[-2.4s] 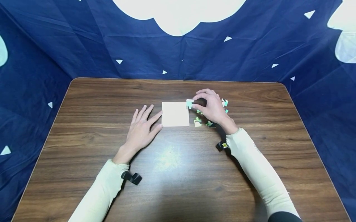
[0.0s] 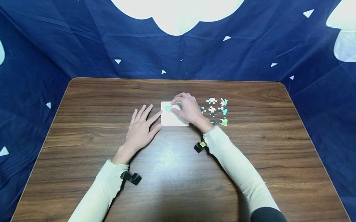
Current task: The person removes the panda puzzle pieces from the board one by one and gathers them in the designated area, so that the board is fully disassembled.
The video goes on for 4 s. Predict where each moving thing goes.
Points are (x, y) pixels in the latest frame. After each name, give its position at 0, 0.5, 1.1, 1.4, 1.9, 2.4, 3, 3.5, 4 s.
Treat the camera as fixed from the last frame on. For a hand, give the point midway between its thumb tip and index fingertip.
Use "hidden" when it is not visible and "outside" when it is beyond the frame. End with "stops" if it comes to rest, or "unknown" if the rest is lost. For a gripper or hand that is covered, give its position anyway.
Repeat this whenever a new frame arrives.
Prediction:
right hand: (166, 107) (165, 107) (165, 106) (165, 105) (164, 104) (164, 102) (171, 101) (181, 102) (190, 103)

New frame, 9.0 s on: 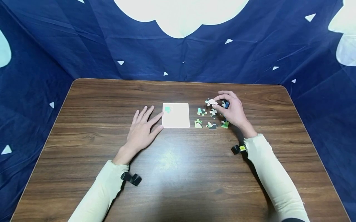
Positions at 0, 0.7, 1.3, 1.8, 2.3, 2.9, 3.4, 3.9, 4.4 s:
white panda face puzzle piece: (211, 102) (206, 105) (200, 107) (195, 107) (190, 109) (185, 112) (181, 110) (177, 108) (176, 107)
right hand: (210, 103) (204, 106) (198, 108) (193, 108) (187, 110) (181, 112) (177, 110) (175, 108) (173, 107)

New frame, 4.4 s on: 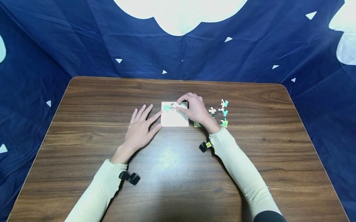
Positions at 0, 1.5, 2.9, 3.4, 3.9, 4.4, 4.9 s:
right hand: (172, 106) (170, 106) (169, 108) (169, 108) (169, 105) (173, 105) (182, 105)

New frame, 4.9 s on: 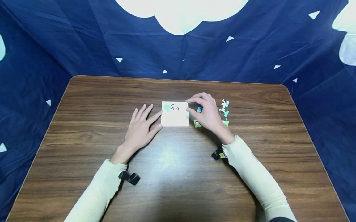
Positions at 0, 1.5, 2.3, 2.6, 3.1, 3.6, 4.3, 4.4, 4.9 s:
right hand: (182, 105) (214, 100) (221, 101) (224, 102) stops

